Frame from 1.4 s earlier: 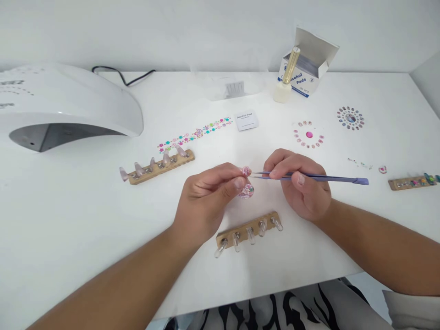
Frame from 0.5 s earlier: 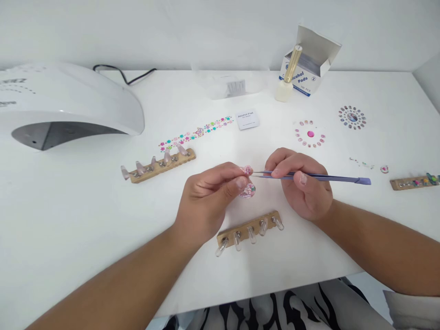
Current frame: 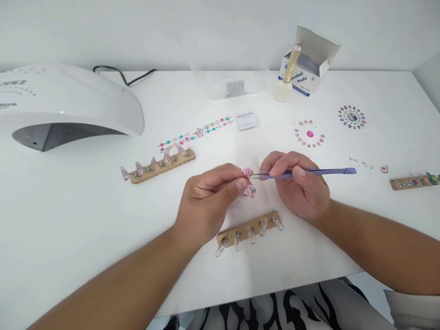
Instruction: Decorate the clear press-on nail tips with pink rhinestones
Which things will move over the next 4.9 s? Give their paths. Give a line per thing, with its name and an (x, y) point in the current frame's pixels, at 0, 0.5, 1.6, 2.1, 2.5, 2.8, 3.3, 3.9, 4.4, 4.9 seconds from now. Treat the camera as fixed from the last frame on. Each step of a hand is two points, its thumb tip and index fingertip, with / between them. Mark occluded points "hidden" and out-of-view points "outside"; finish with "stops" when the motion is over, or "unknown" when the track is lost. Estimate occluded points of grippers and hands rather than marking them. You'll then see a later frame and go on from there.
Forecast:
purple tweezers: (304, 173) (304, 172) (311, 169) (314, 158) (308, 154) (308, 150) (307, 150) (310, 152) (304, 157) (305, 165)
wooden stand with clear nail tips: (248, 229) (248, 229) (248, 229) (248, 229) (248, 229) (248, 229) (248, 229) (264, 246) (263, 237) (264, 228)
clear sticker sheet with round pink gem: (249, 189) (249, 189) (244, 185) (264, 195) stops
small pink rhinestone: (248, 172) (248, 173) (253, 175) (261, 179) (267, 184) (268, 178) (268, 177) (269, 180) (266, 187) (269, 203)
left hand: (250, 182)/(248, 179) (251, 184)/(248, 176) (248, 176)/(245, 160) (232, 178)/(230, 149) (224, 183)/(238, 180) (201, 210)/(218, 204) (223, 249)/(229, 231) (228, 237)/(231, 234) (231, 235)/(233, 234) (232, 236)/(234, 224)
right hand: (295, 167)/(274, 180) (296, 162)/(275, 174) (299, 161)/(290, 173) (297, 154)/(295, 168) (292, 153)/(295, 165) (292, 150)/(296, 161) (292, 150)/(298, 159) (292, 154)/(298, 162) (288, 161)/(295, 169) (285, 174)/(292, 178)

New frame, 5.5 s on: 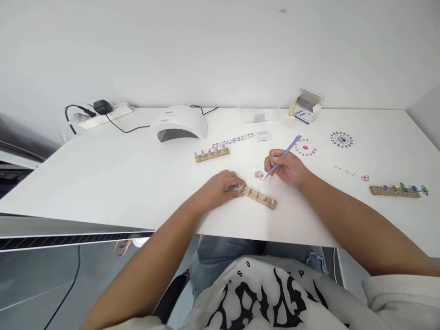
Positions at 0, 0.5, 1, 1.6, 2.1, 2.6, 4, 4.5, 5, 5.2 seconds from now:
wooden stand with clear nail tips: (258, 196) (253, 191) (253, 191) (247, 187) (244, 182) (244, 180) (246, 179) (252, 178) stops
small pink rhinestone: (262, 180) (263, 173) (261, 169) (258, 171) (259, 170) (261, 169) (256, 176) stops
left hand: (243, 193)/(246, 188) (232, 170)/(239, 165) (261, 214)/(243, 208) (236, 200)/(231, 198) (225, 190)/(225, 172) (252, 180)/(248, 171) (238, 182)/(246, 179) (239, 182)/(246, 179) (241, 181)/(250, 175) (245, 183)/(252, 176)
right hand: (272, 161)/(276, 165) (273, 156)/(278, 161) (272, 154)/(278, 159) (269, 155)/(276, 158) (269, 157)/(277, 161) (274, 157)/(277, 162) (267, 165)/(272, 175) stops

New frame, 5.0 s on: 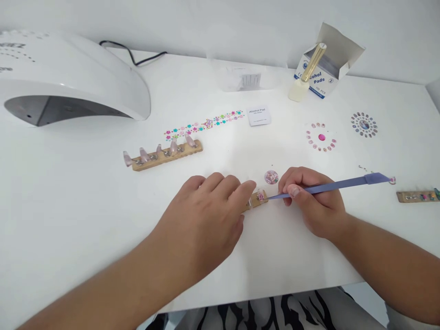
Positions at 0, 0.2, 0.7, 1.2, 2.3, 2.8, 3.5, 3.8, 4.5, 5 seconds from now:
purple tweezers: (329, 187) (329, 186) (329, 186) (329, 186) (331, 183) (328, 182) (330, 182) (332, 182) (330, 185) (347, 180)
left hand: (235, 207)/(248, 191) (242, 210)/(252, 195) (242, 209)/(258, 201) (242, 208)/(257, 200) (243, 210)/(255, 196) (243, 209)/(255, 195) (243, 210)/(258, 202) (242, 211)/(259, 201) (244, 211)/(262, 201) (245, 212)/(262, 198)
right hand: (287, 186)/(298, 204) (287, 185)/(297, 203) (288, 183)/(298, 201) (287, 183)/(297, 200) (290, 181)/(301, 197) (288, 181)/(297, 196) (289, 180)/(298, 195) (292, 179)/(300, 196) (290, 182)/(298, 200) (307, 172)/(301, 187)

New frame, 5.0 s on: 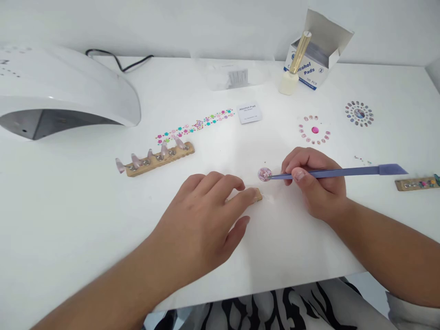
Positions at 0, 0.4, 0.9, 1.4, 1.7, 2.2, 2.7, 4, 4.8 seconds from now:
purple tweezers: (335, 173) (325, 191) (299, 182) (195, 175) (200, 211) (194, 204) (195, 208) (199, 204) (186, 210)
left hand: (238, 211)/(255, 196) (239, 204)/(250, 189) (305, 220)/(290, 236) (248, 191)/(242, 196) (249, 203)/(251, 208) (248, 195)/(250, 203) (252, 194)/(253, 204) (254, 195)/(254, 205) (247, 198)/(249, 208)
right hand: (295, 167)/(292, 182) (289, 172)/(278, 168) (297, 168)/(286, 166) (270, 200)/(263, 178) (256, 207)/(255, 187) (253, 198)/(258, 195) (252, 198)/(255, 195) (254, 195)/(257, 203) (255, 195)/(257, 205)

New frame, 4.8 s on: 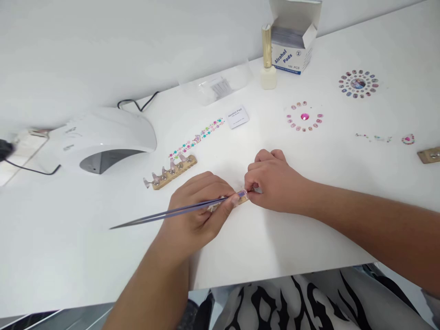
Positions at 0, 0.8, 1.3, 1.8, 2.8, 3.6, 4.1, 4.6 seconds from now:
purple tweezers: (179, 211) (178, 211) (160, 186) (230, 183) (295, 225) (289, 245) (287, 245) (287, 240)
left hand: (234, 196)/(236, 204) (233, 194)/(235, 202) (215, 193)/(216, 205) (221, 213)/(207, 246) (237, 208)/(234, 194) (232, 202)/(229, 210) stops
right hand: (251, 192)/(254, 200) (251, 192)/(254, 199) (251, 194)/(252, 198) (256, 192)/(245, 200) (259, 232)/(250, 210) (253, 237)/(253, 216) (253, 233)/(250, 214) (254, 228)/(250, 214)

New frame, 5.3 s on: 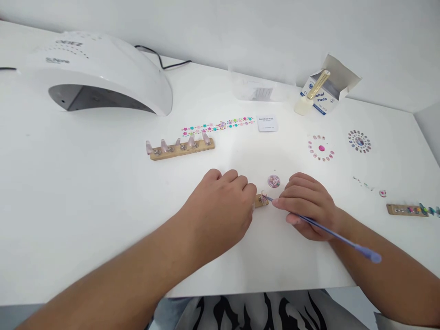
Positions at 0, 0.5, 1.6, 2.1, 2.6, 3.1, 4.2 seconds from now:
purple tweezers: (321, 227) (314, 184) (304, 177) (340, 165) (316, 168) (274, 156) (219, 180)
left hand: (245, 203)/(239, 210) (256, 207)/(250, 198) (260, 199)/(253, 202) (262, 204)/(255, 195) (282, 215)/(284, 213) (274, 198)/(264, 212) (262, 195)/(266, 199)
right hand: (289, 219)/(274, 210) (295, 190)/(291, 193) (288, 181)/(285, 185) (321, 164)/(309, 163) (299, 175)/(302, 147) (294, 188)/(308, 160) (255, 205)/(262, 203)

